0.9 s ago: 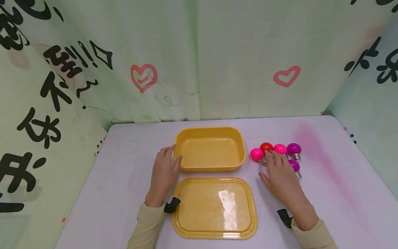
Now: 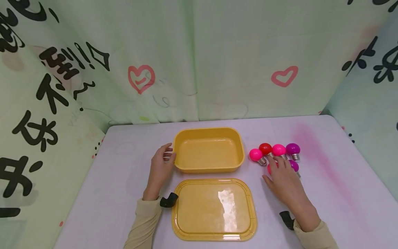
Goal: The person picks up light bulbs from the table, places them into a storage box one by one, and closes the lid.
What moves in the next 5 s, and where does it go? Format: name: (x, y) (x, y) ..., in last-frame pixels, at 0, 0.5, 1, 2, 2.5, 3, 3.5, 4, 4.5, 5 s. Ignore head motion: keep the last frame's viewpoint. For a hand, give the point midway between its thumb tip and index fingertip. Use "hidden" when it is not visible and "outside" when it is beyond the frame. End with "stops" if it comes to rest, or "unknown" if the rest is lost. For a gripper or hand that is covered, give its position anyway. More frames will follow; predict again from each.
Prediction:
coral-pink light bulb: (271, 169) (271, 169) (271, 169) (268, 161) (261, 157) (250, 150) (242, 147) (234, 144) (230, 144) (226, 143)
right hand: (268, 167) (271, 168) (271, 169) (269, 163) (261, 158) (252, 152) (243, 148) (237, 146) (232, 145) (229, 144)

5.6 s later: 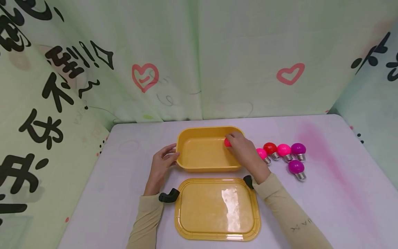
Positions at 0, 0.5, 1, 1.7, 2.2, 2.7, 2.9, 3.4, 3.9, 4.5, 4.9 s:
right hand: (232, 142) (230, 142) (230, 140) (235, 141) (242, 145) (249, 148) (252, 149) (256, 152) (260, 154) stops

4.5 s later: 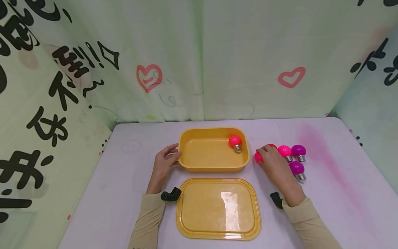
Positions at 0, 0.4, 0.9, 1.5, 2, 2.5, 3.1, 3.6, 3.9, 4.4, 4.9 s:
hot pink light bulb: (259, 157) (258, 155) (256, 150) (253, 145) (245, 142) (236, 141) (232, 144) (227, 147) stops
right hand: (261, 158) (260, 155) (259, 151) (255, 148) (248, 144) (241, 144) (235, 145) (230, 148) stops

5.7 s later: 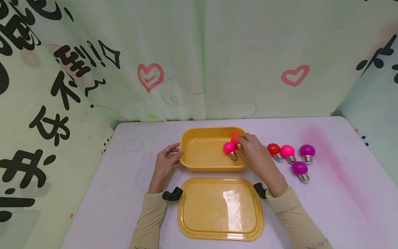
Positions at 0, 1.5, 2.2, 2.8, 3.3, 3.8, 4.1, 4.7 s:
red light bulb: (274, 150) (274, 150) (269, 151) (266, 153) (264, 149) (259, 145) (255, 143) (244, 142)
right hand: (240, 147) (266, 148) (269, 149) (266, 153) (265, 149) (260, 145) (256, 143) (246, 142)

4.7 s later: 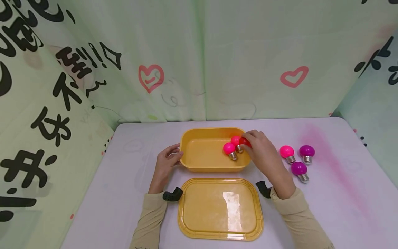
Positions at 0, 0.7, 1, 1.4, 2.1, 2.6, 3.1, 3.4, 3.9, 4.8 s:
red light bulb: (244, 142) (232, 145) (228, 147) (224, 149) (219, 151) (217, 152) (216, 152) (216, 152) (217, 162) (217, 162)
right hand: (246, 142) (234, 145) (230, 147) (227, 149) (222, 151) (219, 152) (218, 152) (219, 151) (227, 149) (254, 143)

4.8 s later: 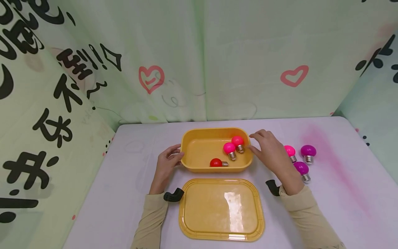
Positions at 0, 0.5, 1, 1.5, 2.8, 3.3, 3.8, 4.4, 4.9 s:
purple light bulb: (308, 152) (308, 152) (308, 152) hidden (307, 151) (308, 151) (307, 149) (293, 142) (283, 141)
right hand: (254, 143) (265, 143) (278, 143) (289, 145) (307, 151) (310, 152) (308, 151) (293, 144) (282, 143)

